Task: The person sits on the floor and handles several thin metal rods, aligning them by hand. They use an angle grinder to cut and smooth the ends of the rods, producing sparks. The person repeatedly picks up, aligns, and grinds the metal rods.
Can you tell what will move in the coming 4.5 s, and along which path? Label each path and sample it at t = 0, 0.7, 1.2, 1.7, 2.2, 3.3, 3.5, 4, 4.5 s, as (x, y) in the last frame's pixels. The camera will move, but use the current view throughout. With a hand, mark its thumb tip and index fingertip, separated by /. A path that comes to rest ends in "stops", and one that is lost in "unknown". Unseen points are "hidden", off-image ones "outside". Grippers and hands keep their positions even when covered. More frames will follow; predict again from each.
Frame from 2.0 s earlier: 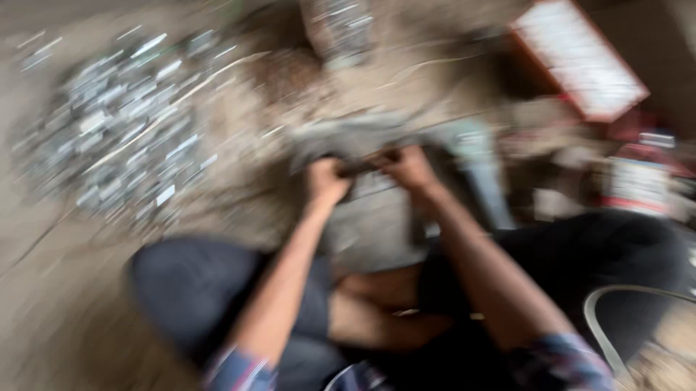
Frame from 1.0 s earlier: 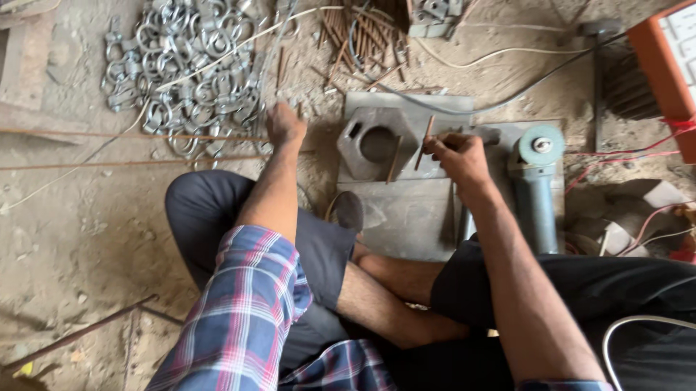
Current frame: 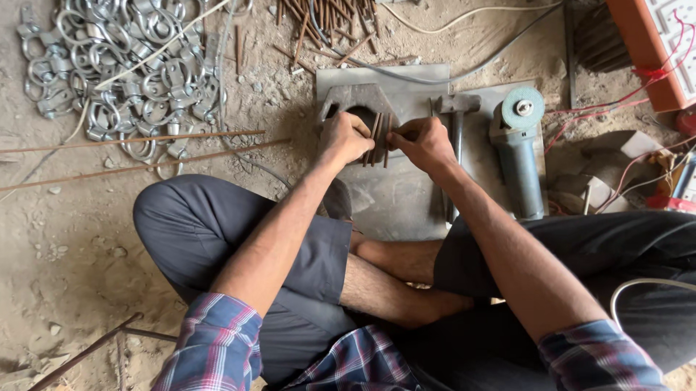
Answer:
short rusty rod piece: (387, 140) (386, 140) (388, 141) (402, 139) (425, 121) (438, 119) (449, 118) (467, 123) hidden
short rusty rod piece: (378, 140) (383, 140) (384, 141) (378, 144) (357, 142) (236, 140) (225, 141) stops
short rusty rod piece: (371, 140) (378, 140) (378, 141) (374, 142) (364, 128) hidden hidden hidden hidden
left hand: (371, 143)/(367, 136) (378, 139)/(375, 136) (379, 139)/(373, 137) (383, 144)/(372, 138) (372, 137)/(367, 139) (240, 131)/(244, 117) (218, 136)/(213, 116) (226, 107)/(213, 90) unknown
right hand: (391, 137)/(394, 136) (389, 139)/(391, 138) (392, 143)/(397, 141) (405, 135)/(406, 135) (426, 120)/(427, 125) (442, 121)/(444, 122) (449, 127)/(451, 126) (453, 130)/(458, 126) (452, 126)/(456, 121)

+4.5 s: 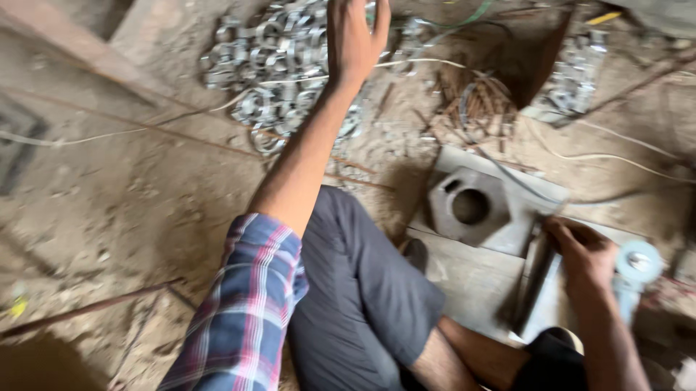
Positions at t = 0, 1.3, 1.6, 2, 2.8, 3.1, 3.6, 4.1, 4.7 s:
right hand: (553, 225)/(556, 222) (524, 219)/(516, 216) (567, 214)/(545, 242) (539, 285)/(472, 320) (490, 297)/(457, 308) (489, 285)/(457, 303) (470, 292)/(441, 303) (499, 268)/(434, 302) (501, 252)/(437, 295)

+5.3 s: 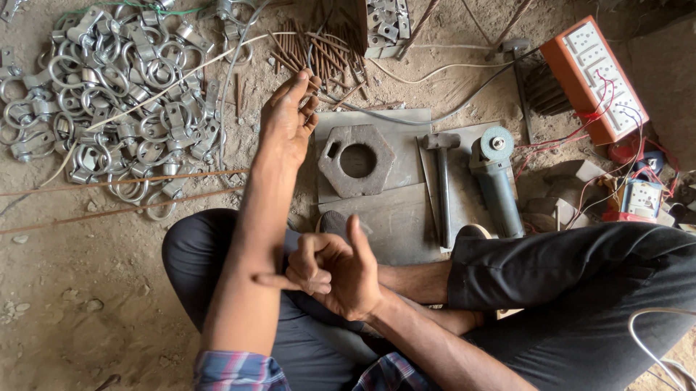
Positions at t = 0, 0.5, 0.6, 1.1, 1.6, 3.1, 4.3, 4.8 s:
short rusty rod piece: hidden (396, 120) (407, 129) (413, 148) (426, 176) (399, 214) hidden hidden
long thin rusty rebar rod: (124, 181) (124, 181) (124, 181) (124, 181) (124, 181) (129, 170) (194, 138) outside
long thin rusty rebar rod: (124, 210) (124, 210) (124, 210) (124, 210) (124, 210) (130, 174) (195, 151) (23, 184)
left hand: (307, 77)/(312, 77) (399, 137)/(391, 136) (407, 151)/(399, 149) (406, 169)/(406, 167) (379, 161)/(377, 143) (94, 143)/(105, 128) (218, 119)/(246, 114) (239, 105)/(277, 99)
right hand: (360, 212)/(319, 274) (431, 168)/(423, 169) (441, 159)/(426, 162) (427, 152)/(415, 153) (419, 188)/(426, 187) (406, 224)/(411, 221) (374, 178)/(374, 131) (376, 130)/(380, 126)

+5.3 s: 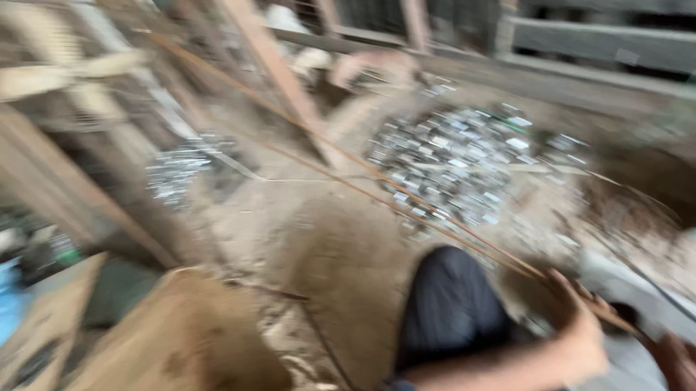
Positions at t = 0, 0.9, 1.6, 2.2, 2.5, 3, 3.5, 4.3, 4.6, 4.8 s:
long thin rusty rebar rod: (375, 172) (485, 276) (473, 257) (448, 254) (451, 255) (445, 258) (451, 260) (464, 264) stops
long thin rusty rebar rod: (370, 195) (496, 288) (500, 313) (507, 318) (514, 315) (505, 310) stops
left hand: (524, 243)/(550, 256) (530, 326)/(519, 313) (547, 300)/(526, 288) (523, 302)/(514, 284) (525, 305)/(524, 282) (535, 297)/(527, 275) (545, 296)/(541, 271) (549, 297)/(541, 277) stops
right hand: (634, 335)/(641, 325) (630, 375)/(623, 359) outside/(598, 389) (585, 389)/(611, 384) (593, 381)/outside outside outside outside outside outside

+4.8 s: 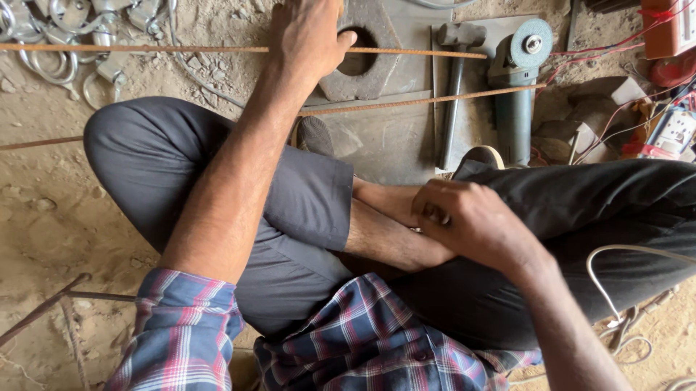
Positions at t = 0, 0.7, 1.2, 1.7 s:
long thin rusty rebar rod: (244, 49) (267, 36) (321, 61) (321, 61)
long thin rusty rebar rod: (302, 113) (328, 90) (383, 92) (377, 106)
left hand: (356, 37)/(335, 14) (376, 33)/(366, 10) (389, 69)/(382, 58) (391, 78)/(386, 71)
right hand: (419, 216)/(423, 208) (444, 92)/(454, 68) (451, 73)/(453, 59) (454, 75)/(459, 63)

